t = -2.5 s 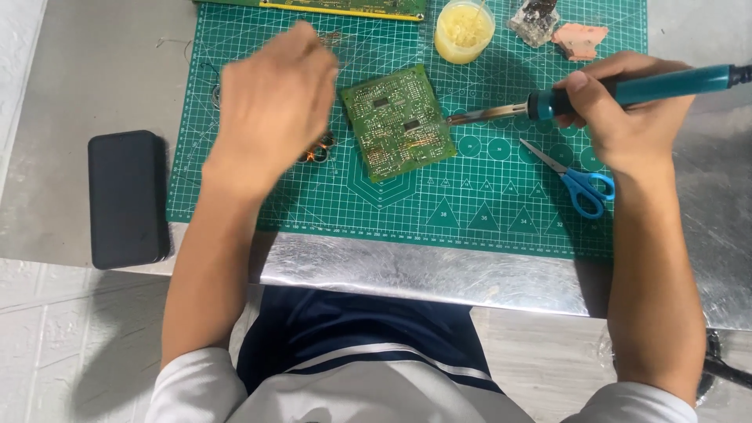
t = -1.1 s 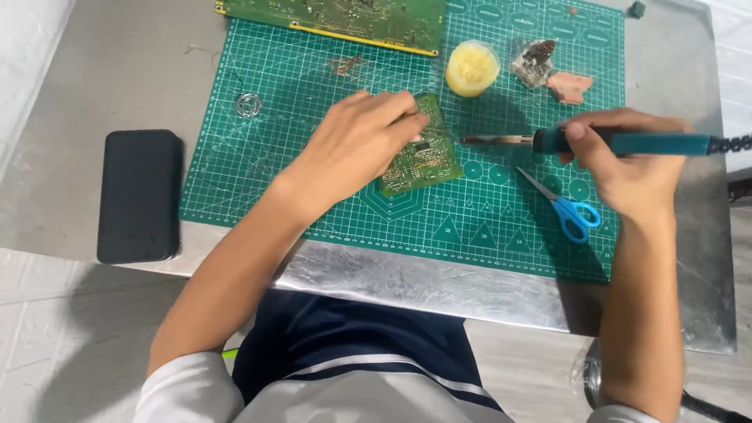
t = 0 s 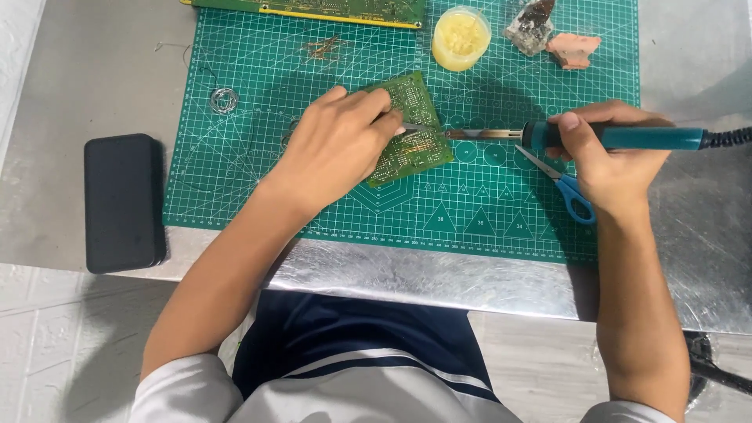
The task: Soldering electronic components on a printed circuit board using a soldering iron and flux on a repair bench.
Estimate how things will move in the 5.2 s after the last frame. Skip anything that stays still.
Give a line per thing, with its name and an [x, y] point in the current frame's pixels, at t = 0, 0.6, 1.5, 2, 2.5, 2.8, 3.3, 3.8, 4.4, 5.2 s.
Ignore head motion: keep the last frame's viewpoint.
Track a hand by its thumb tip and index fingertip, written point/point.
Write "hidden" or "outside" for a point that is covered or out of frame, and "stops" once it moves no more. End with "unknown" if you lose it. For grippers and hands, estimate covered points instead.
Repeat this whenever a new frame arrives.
metal tweezers: [408, 128] [406, 132] [406, 131] [381, 108] [296, 52] [299, 53] [297, 56] [356, 74] [400, 137] [406, 142]
left hand: [369, 124]/[389, 117] [367, 132]/[382, 135] [374, 124]/[381, 138] [354, 89]/[374, 100] [277, 36]/[272, 66] [284, 45]/[287, 43] [284, 53]/[275, 62] [351, 78]/[352, 70] [391, 134]/[378, 138] [387, 121]/[378, 143]

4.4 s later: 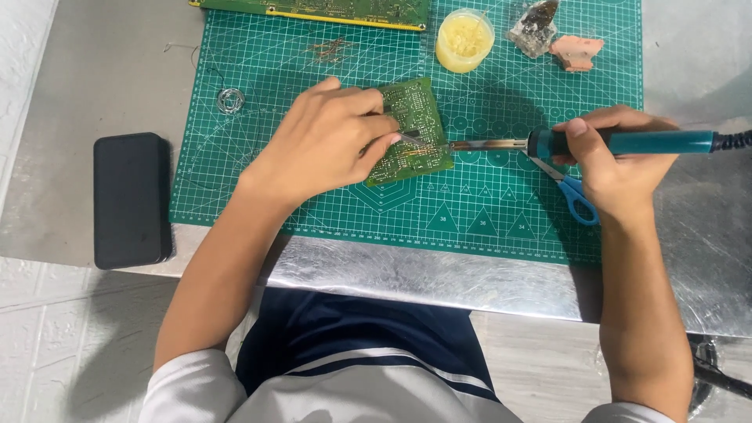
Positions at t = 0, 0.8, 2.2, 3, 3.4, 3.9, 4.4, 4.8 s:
teal soldering iron: [580, 143] [579, 144] [575, 147] [562, 153] [551, 155] [550, 155] [553, 155] [559, 151]
metal tweezers: [404, 137] [410, 142] [410, 139] [404, 135] [403, 133] [402, 131] [399, 126] [304, 53]
left hand: [395, 134]/[382, 138] [391, 122]/[382, 143] [392, 123]/[381, 144] [393, 126]/[375, 141] [393, 125]/[373, 140] [390, 121]/[372, 138] [385, 116]/[374, 129] [288, 44]/[286, 65]
right hand: [573, 118]/[567, 134] [571, 117]/[566, 132] [568, 120]/[559, 134] [553, 134]/[544, 138] [538, 138]/[532, 141] [534, 140]/[531, 141] [540, 137]/[534, 138] [549, 131]/[544, 134]

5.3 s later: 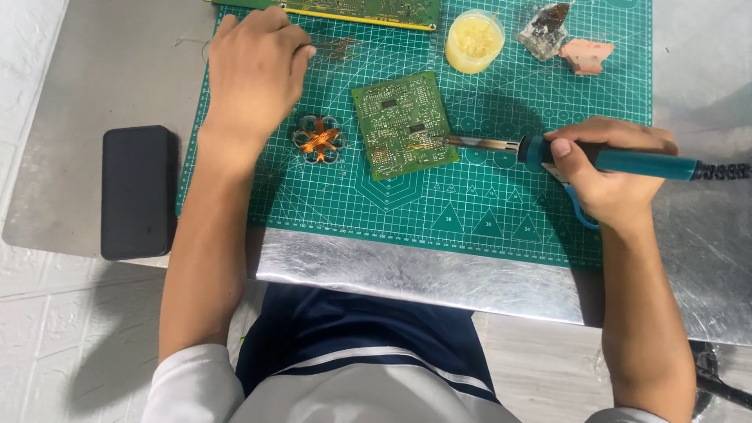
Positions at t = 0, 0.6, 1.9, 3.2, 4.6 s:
teal soldering iron: [569, 154] [576, 152] [588, 155] [586, 153] [584, 159]
metal tweezers: [318, 48] [318, 50] [403, 130] [412, 129] [413, 129]
left hand: [307, 39]/[303, 46] [305, 44]/[295, 58] [386, 127]/[395, 121] [391, 110]/[408, 113] [389, 107]/[404, 112]
right hand: [558, 134]/[553, 135] [565, 131]/[559, 134] [577, 129]/[575, 141] [576, 127]/[572, 137] [573, 134]/[566, 145]

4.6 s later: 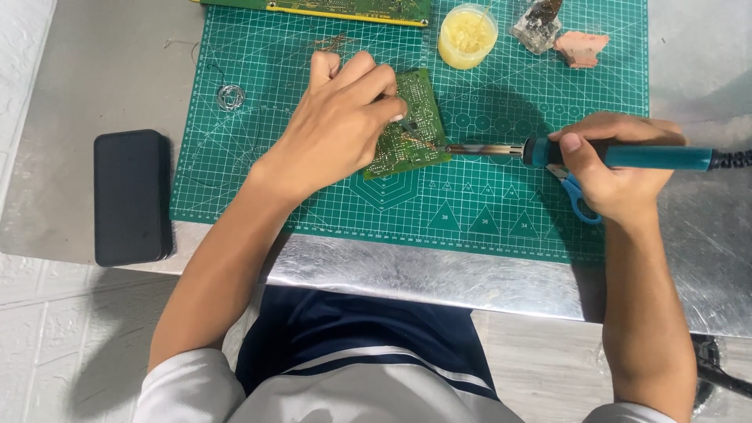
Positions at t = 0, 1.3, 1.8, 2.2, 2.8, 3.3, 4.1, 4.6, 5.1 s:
teal soldering iron: [578, 154] [582, 152] [586, 149] [597, 156] [620, 132] [607, 128] [570, 140] [581, 137] [564, 143]
metal tweezers: [405, 128] [285, 32] [298, 32] [302, 123] [408, 156] [408, 111] [406, 113] [403, 112] [393, 111]
small green circuit board: [399, 123] [399, 123] [399, 123] [399, 123] [421, 122] stops
left hand: [380, 106]/[395, 111] [249, 7]/[263, 37] [281, 18]/[287, 30] [287, 109]/[290, 130] [401, 161]/[408, 147] [397, 112]/[397, 102] [398, 108]/[393, 108] [394, 108]/[386, 107] [385, 110]/[379, 107]
right hand: [567, 129]/[560, 140] [569, 125]/[566, 135] [577, 122]/[571, 133] [588, 127]/[579, 140] [618, 105]/[607, 119] [604, 101]/[592, 116] [559, 121]/[555, 124] [571, 115]/[565, 121] [555, 124]/[551, 129]

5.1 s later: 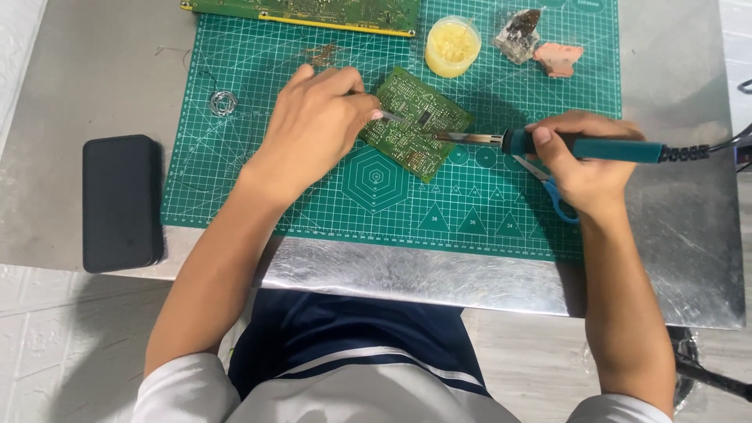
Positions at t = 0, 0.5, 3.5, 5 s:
teal soldering iron: [546, 145] [541, 144] [570, 139] [573, 134]
metal tweezers: [385, 115] [375, 118] [347, 159] [407, 122]
left hand: [378, 114]/[372, 112] [367, 126]/[362, 116] unknown
right hand: [538, 127]/[534, 132] [536, 128]/[533, 132] [559, 119]/[556, 124] [565, 114]/[559, 121]

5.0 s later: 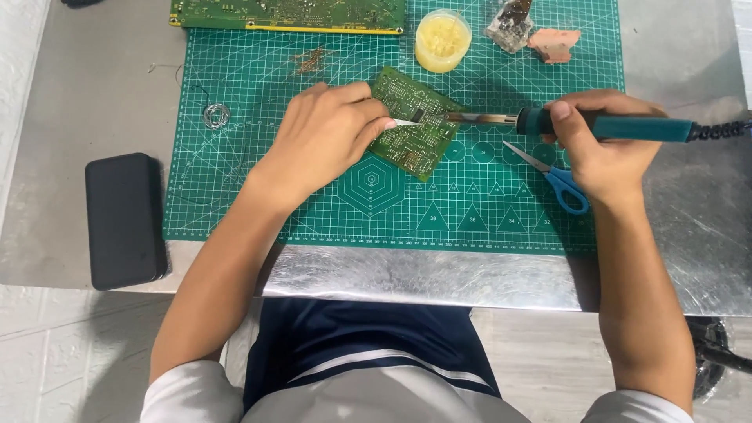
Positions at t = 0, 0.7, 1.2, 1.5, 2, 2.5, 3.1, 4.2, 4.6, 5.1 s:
teal soldering iron: [569, 123] [557, 125] [562, 135] [545, 137] [560, 132] [589, 117] [583, 118] [572, 134] [555, 135] [580, 120]
metal tweezers: [397, 122] [399, 124] [396, 121] [395, 119] [285, 58] [339, 70] [401, 119] stops
left hand: [392, 122]/[380, 121] [391, 118]/[381, 123] [387, 115]/[377, 120] [385, 114]/[375, 118] [275, 51]/[264, 65] [333, 69]/[328, 71] [396, 117]/[382, 119] [400, 112]/[383, 116] stops
right hand: [559, 103]/[554, 111] [546, 106]/[545, 112] [551, 111]/[546, 120] [533, 118]/[531, 124] [548, 111]/[544, 119] [584, 93]/[578, 102] [573, 94]/[569, 103] [559, 109]/[555, 121] [541, 114]/[537, 123] [567, 100]/[567, 108]

